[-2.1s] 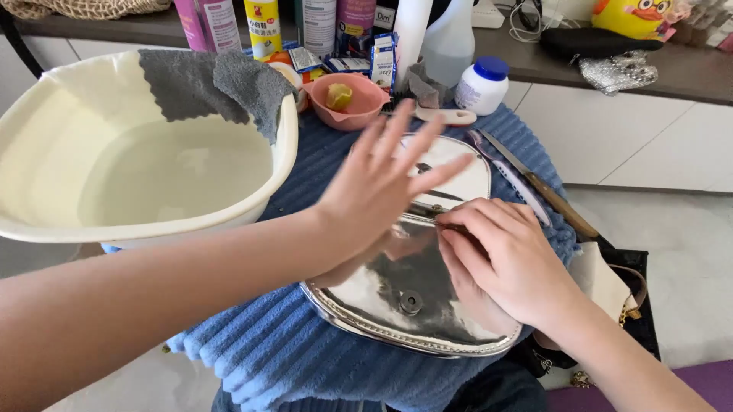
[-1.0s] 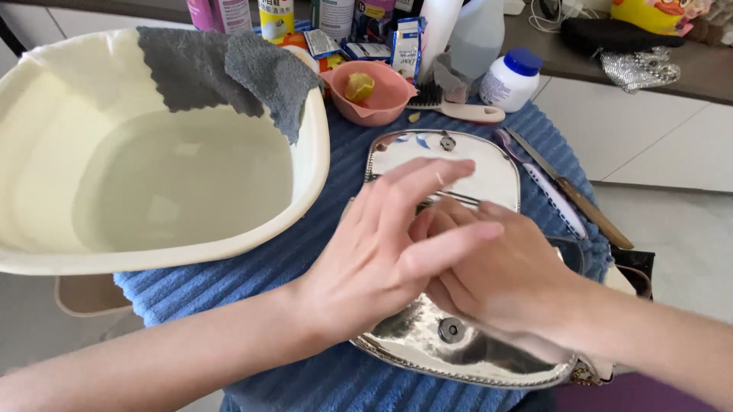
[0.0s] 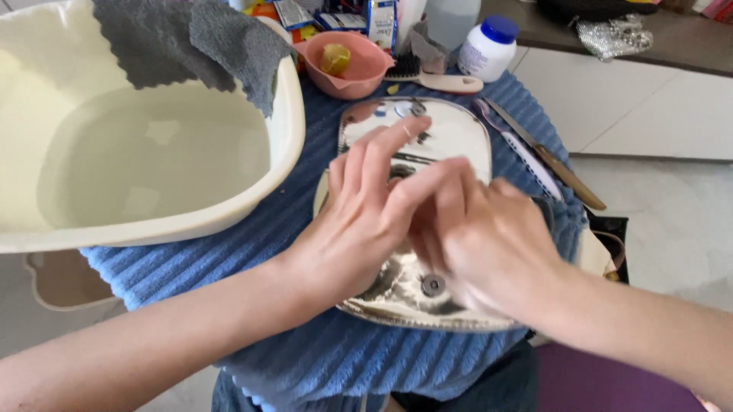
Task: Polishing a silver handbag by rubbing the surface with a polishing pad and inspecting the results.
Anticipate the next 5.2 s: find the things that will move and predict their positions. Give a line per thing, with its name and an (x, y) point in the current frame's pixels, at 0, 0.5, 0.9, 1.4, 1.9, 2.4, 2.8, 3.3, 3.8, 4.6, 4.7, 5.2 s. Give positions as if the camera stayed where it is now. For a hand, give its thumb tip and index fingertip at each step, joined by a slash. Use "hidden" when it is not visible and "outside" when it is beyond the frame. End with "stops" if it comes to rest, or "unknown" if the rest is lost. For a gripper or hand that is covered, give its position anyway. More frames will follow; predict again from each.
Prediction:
left hand: (384, 204)/(453, 160) (374, 201)/(451, 156) (357, 202)/(441, 146) (355, 178)/(394, 134) (346, 187)/(392, 124) (350, 191)/(402, 130) (356, 195)/(423, 142) (504, 295)/(598, 301) (543, 327)/outside (441, 198)/(547, 189) (462, 201)/(549, 199) (436, 256)/(554, 247)
right hand: (419, 220)/(441, 196) (463, 244)/(483, 217) (456, 237)/(494, 223) (366, 268)/(411, 222) (362, 351)/(389, 252) (427, 333)/(442, 230) (496, 276)/(536, 169) (489, 215)/(504, 215) (507, 206)/(545, 168) (500, 219)/(522, 177) (507, 220)/(522, 168) (506, 226)/(527, 182)

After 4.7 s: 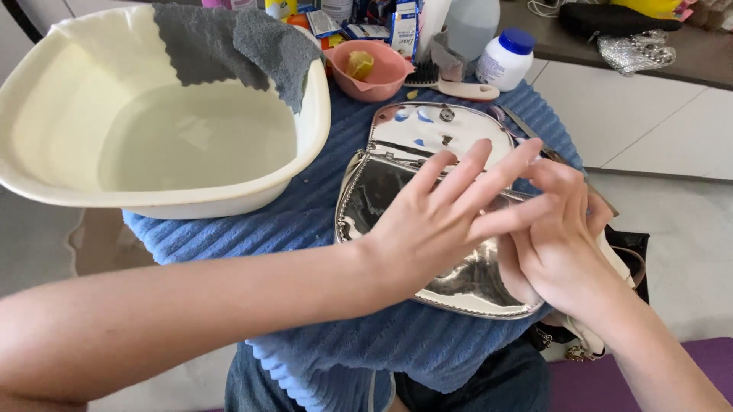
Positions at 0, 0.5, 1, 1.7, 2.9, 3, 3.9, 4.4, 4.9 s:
left hand: (468, 197)/(548, 193) (442, 249)/(551, 237) (397, 175)/(526, 129) (410, 167)/(472, 137) (387, 162)/(456, 122) (406, 149)/(451, 122) (373, 119)/(403, 84) (392, 165)/(432, 112) (453, 228)/(522, 129)
right hand: (512, 217)/(527, 168) (510, 222)/(530, 180) (527, 207)/(516, 181) (434, 379)/(452, 278) (471, 374)/(440, 314) (456, 335)/(428, 250) (382, 291)/(417, 168) (432, 234)/(461, 167) (510, 144)/(515, 129)

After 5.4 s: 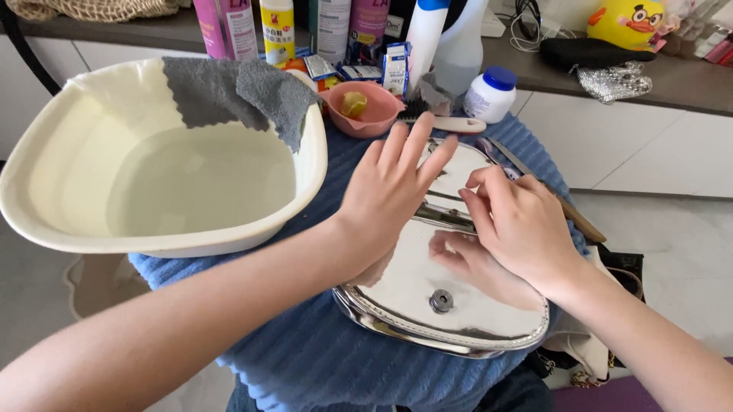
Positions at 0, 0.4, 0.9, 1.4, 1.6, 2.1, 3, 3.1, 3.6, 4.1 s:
left hand: (417, 166)/(449, 136) (367, 207)/(433, 150) (369, 277)/(445, 174) (367, 224)/(434, 170) (358, 228)/(428, 165) (352, 222)/(420, 164) (456, 210)/(504, 196) (394, 248)/(493, 191) (376, 172)/(415, 146) (413, 173)/(447, 142)
right hand: (470, 191)/(477, 187) (387, 262)/(408, 278) (397, 192)/(407, 193) (425, 238)/(447, 258) (444, 224)/(491, 194) (391, 213)/(422, 210) (464, 237)/(478, 236) (460, 230)/(477, 242) (437, 247)/(452, 215) (455, 245)/(494, 204)

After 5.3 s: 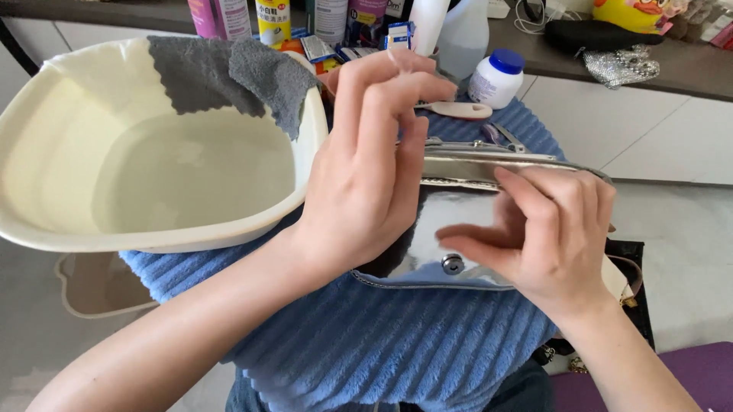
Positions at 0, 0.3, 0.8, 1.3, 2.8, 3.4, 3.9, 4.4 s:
shiny silver handbag: (464, 212) (457, 212) (461, 208) (461, 211) (488, 249) (468, 234) (457, 258) (448, 250)
left hand: (411, 113)/(439, 88) (404, 124)/(427, 94) (408, 152)/(452, 140) (420, 164)/(446, 152) (445, 136)/(425, 88) (431, 204)/(407, 146) (456, 265)/(441, 186) (432, 161)/(439, 156)
right hand: (435, 239)/(507, 171) (428, 289)/(417, 254) (484, 341)/(457, 293) (471, 242)/(478, 143) (518, 289)/(531, 306) (460, 326)/(475, 312) (456, 375)/(451, 266) (481, 225)/(480, 185)

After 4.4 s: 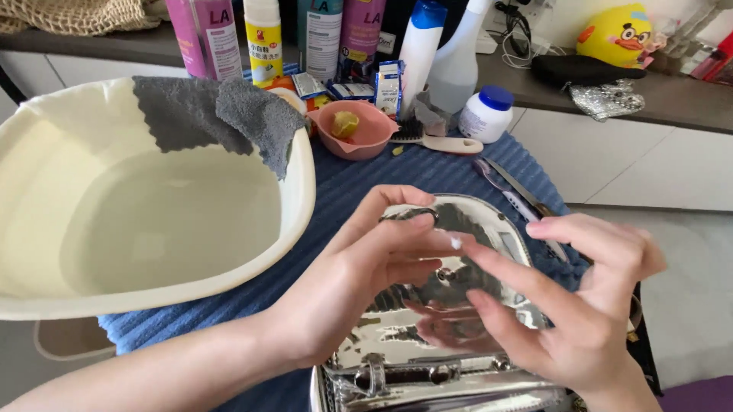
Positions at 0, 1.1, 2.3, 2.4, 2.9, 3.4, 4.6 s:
shiny silver handbag: (441, 315) (433, 310) (431, 309) (433, 305) (429, 308) (429, 314) (427, 356)
left hand: (422, 218)/(430, 209) (409, 215)/(411, 203) (357, 192)/(370, 179) (358, 193)/(371, 180) (347, 189)/(364, 179) (343, 206)/(360, 191) (290, 304)/(332, 260)
right hand: (475, 285)/(473, 241) (511, 277)/(482, 220) (448, 275)/(423, 244) (431, 317)/(397, 251) (387, 344)/(425, 308) (410, 325)/(373, 308) (406, 365)/(433, 373)

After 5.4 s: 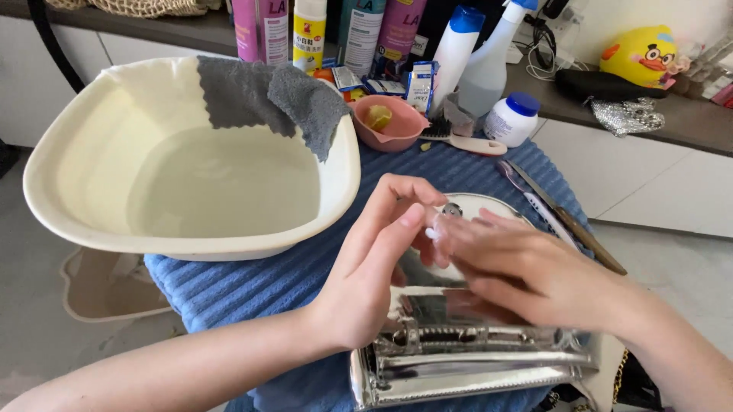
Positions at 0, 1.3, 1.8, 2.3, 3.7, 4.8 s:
shiny silver handbag: (464, 303) (476, 295) (476, 297) (476, 297) (478, 291) (472, 289)
left hand: (416, 210)/(433, 210) (442, 201)/(456, 212) (446, 208)/(456, 214) (458, 233)/(459, 217) (454, 172)/(459, 173) (474, 195)/(474, 176)
right hand: (470, 282)/(433, 239) (525, 252)/(506, 217) (504, 274)/(473, 245) (521, 272)/(494, 259) (489, 271)/(459, 237) (487, 293)/(461, 233)

